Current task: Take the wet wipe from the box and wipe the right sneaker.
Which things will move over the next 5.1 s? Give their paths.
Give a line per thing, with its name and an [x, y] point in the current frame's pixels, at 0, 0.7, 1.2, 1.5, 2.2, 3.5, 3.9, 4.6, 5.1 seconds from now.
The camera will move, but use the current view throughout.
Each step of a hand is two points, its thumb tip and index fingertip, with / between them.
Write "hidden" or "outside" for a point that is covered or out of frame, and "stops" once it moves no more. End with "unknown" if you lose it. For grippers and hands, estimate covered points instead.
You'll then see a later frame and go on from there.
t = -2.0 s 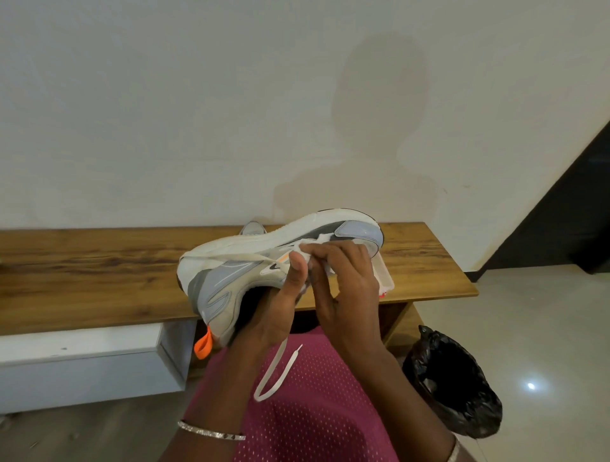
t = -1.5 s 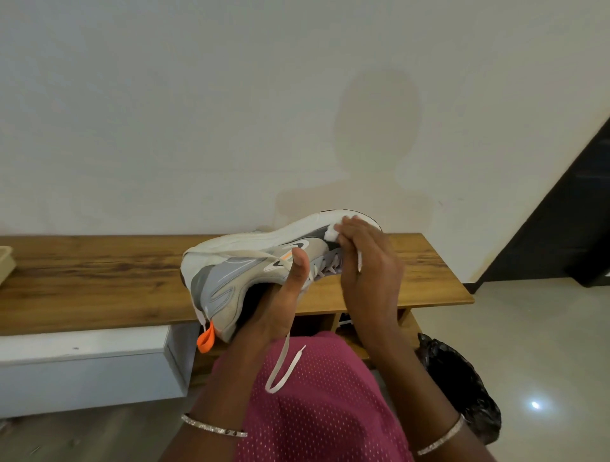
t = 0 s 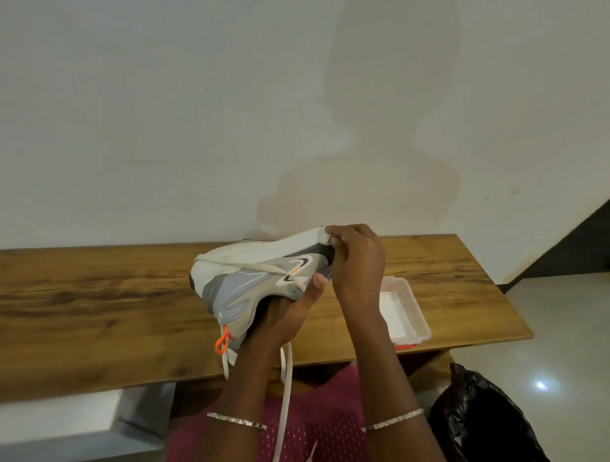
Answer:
grey and white sneaker with orange heel loop: [272, 269] [271, 276] [281, 273] [281, 275] [276, 271] [274, 274] [280, 281] [286, 280] [285, 281]
white wet wipe: [325, 235] [317, 248] [341, 247] [326, 250] [336, 252] [322, 253] [310, 261] [319, 256] [313, 265]
left hand: [327, 262]/[308, 257] [323, 276]/[302, 262] [335, 276]/[311, 262] [343, 271]/[321, 259] [319, 263]/[302, 250] [327, 271]/[315, 254] [341, 290]/[335, 269] [349, 291]/[337, 272] [350, 288]/[342, 271]
right hand: [337, 239]/[328, 228] [329, 248]/[325, 241] [347, 248]/[344, 239] [335, 246]/[331, 241] [338, 253]/[336, 249] [328, 251]/[325, 245] [320, 259]/[308, 256] [332, 253]/[326, 245] [319, 264]/[312, 258]

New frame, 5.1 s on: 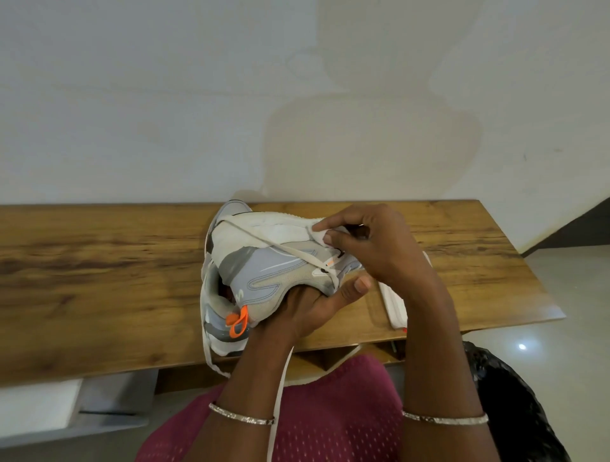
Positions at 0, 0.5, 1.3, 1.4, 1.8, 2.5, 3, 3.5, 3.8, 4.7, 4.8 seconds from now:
grey and white sneaker with orange heel loop: [281, 257] [280, 255] [275, 248] [277, 250] [284, 258] [296, 252] [291, 231] [313, 227] [326, 200] [311, 206] [303, 208]
white wet wipe: [318, 235] [327, 237] [312, 249] [343, 222] [322, 233] [382, 217] [349, 193] [435, 193] [405, 179] [321, 234] [310, 250]
left hand: [375, 272]/[358, 244] [364, 280]/[349, 237] [349, 266]/[337, 236] [355, 272]/[342, 230] [377, 293]/[348, 244] [366, 288]/[352, 241] [311, 239]/[318, 223] [324, 231]/[339, 255] [275, 194]/[318, 182] [246, 204]/[301, 189] [235, 203]/[290, 190]
right hand: [326, 234]/[317, 226] [343, 236]/[332, 228] [329, 244]/[324, 233] [352, 224]/[348, 215] [331, 234]/[322, 226] [385, 214]/[380, 206] [358, 193]/[353, 179] [440, 201]/[436, 185] [412, 185]/[414, 177] [329, 242]/[322, 231] [322, 253]/[312, 242]

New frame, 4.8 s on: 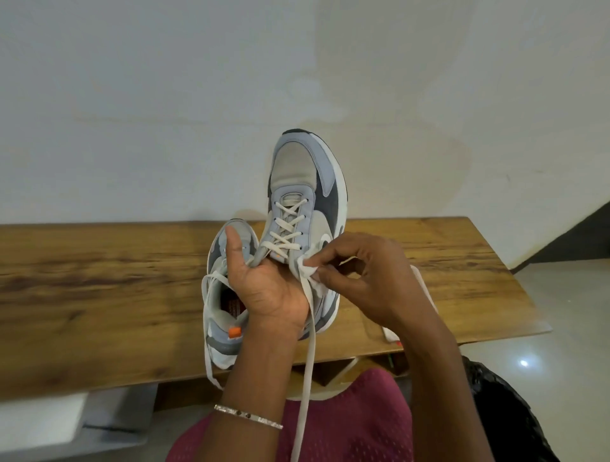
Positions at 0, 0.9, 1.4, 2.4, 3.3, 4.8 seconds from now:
grey and white sneaker with orange heel loop: [300, 229] [330, 431] hidden hidden outside outside
white wet wipe: [307, 267] [407, 376] [430, 414] [384, 348] [346, 401] outside
left hand: [239, 225]/[289, 211] [181, 407]/[324, 320] unknown
right hand: [318, 269]/[308, 260] [425, 424]/[415, 381] [438, 460]/[443, 402] [419, 406]/[408, 345] outside/[367, 447] outside

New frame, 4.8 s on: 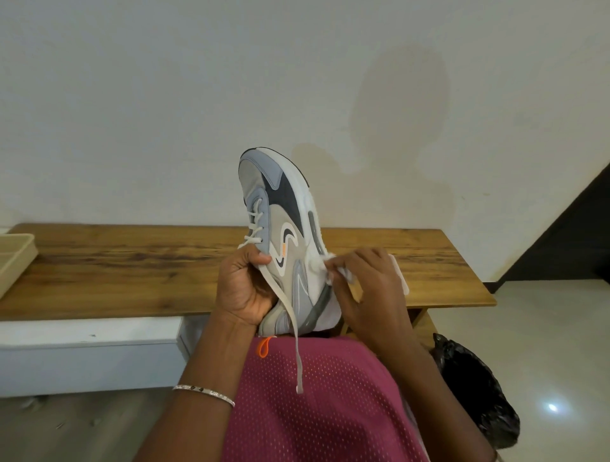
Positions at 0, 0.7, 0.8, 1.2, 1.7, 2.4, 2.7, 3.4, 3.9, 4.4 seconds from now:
grey and white sneaker with orange heel loop: [284, 238] [285, 245] [287, 247] [290, 246] [292, 248] [285, 255] [285, 253] [288, 251] [278, 251] [297, 252]
white wet wipe: [324, 265] [306, 281] [300, 286] [290, 268] [296, 259] [310, 253] [309, 275] [316, 259] [321, 295] [328, 279]
left hand: [275, 261]/[286, 223] [280, 266]/[293, 229] [281, 264]/[293, 229] [277, 241]/[299, 231] [276, 242]/[300, 232] [265, 240]/[291, 230] [261, 241]/[286, 231] [273, 249]/[289, 230] [256, 247]/[275, 224] [271, 248]/[288, 228]
right hand: [334, 276]/[333, 268] [308, 291]/[306, 283] [304, 297]/[302, 288] [298, 285]/[293, 274] [307, 271]/[298, 260] [324, 273]/[314, 254] [326, 299]/[316, 274] [325, 278]/[325, 262] [347, 304]/[335, 292] [350, 281]/[341, 276]

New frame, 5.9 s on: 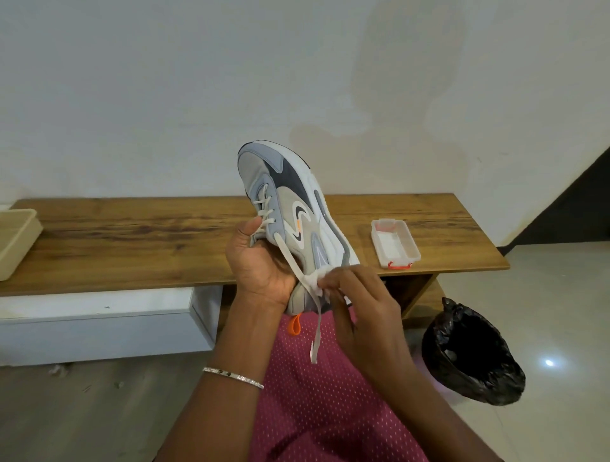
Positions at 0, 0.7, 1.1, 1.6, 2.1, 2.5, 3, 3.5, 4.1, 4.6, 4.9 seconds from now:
grey and white sneaker with orange heel loop: [295, 221] [296, 223] [287, 226] [287, 231] [300, 219] [292, 223] [332, 253] [328, 248] [309, 225] [307, 224] [308, 229]
white wet wipe: [316, 280] [335, 256] [336, 273] [318, 268] [327, 236] [341, 248] [361, 183] [327, 224] [335, 240] [326, 257] [314, 251]
left hand: [269, 216]/[293, 196] [265, 213]/[285, 194] [248, 216]/[271, 196] [262, 221]/[280, 202] [309, 226]/[325, 220] [312, 192]/[333, 222] [306, 207]/[328, 223] [313, 205]/[348, 234] [318, 220]/[360, 237] [306, 213]/[348, 221] [293, 207]/[346, 228]
right hand: [333, 284]/[326, 278] [351, 258]/[345, 250] [357, 280]/[347, 273] [308, 302]/[319, 263] [325, 280]/[332, 236] [345, 257]/[336, 240] [360, 202]/[363, 184] [343, 227]/[329, 216] [348, 248]/[337, 232] [340, 252]/[329, 237] [326, 272]/[318, 257]

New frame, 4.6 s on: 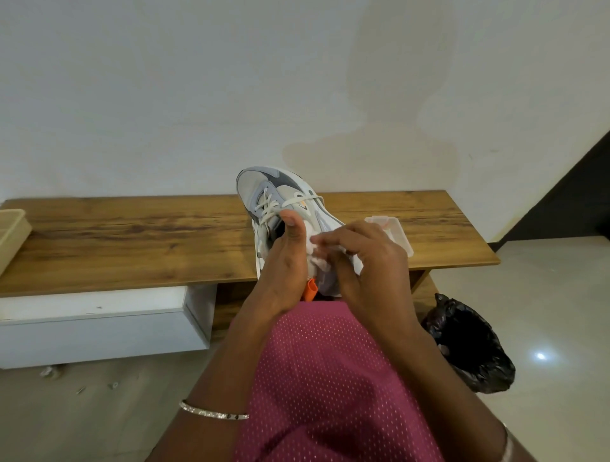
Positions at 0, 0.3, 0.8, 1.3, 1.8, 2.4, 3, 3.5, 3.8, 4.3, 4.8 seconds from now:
grey and white sneaker with orange heel loop: [297, 221] [297, 226] [292, 232] [295, 235] [294, 235] [295, 232] [302, 239] [310, 256] [301, 253] [301, 257] [315, 267]
white wet wipe: [317, 253] [304, 248] [302, 231] [325, 233] [323, 254] [341, 252] [348, 233] [327, 234] [331, 244] [305, 231] [301, 240]
left hand: [295, 210]/[338, 218] [282, 204]/[336, 224] [273, 200]/[331, 235] [292, 204]/[340, 233] [289, 196]/[313, 210] [293, 195]/[301, 199] [292, 196]/[301, 204] [307, 208]/[316, 222] [295, 203]/[312, 223] [272, 204]/[307, 223] [273, 194]/[344, 226]
right hand: [331, 249]/[320, 234] [316, 268]/[309, 253] [320, 251]/[314, 232] [328, 223]/[324, 218] [335, 260]/[334, 251] [353, 254]/[350, 243] [364, 241]/[349, 233] [350, 231]/[325, 222] [350, 257]/[335, 245] [329, 234]/[318, 219] [314, 242]/[316, 223]

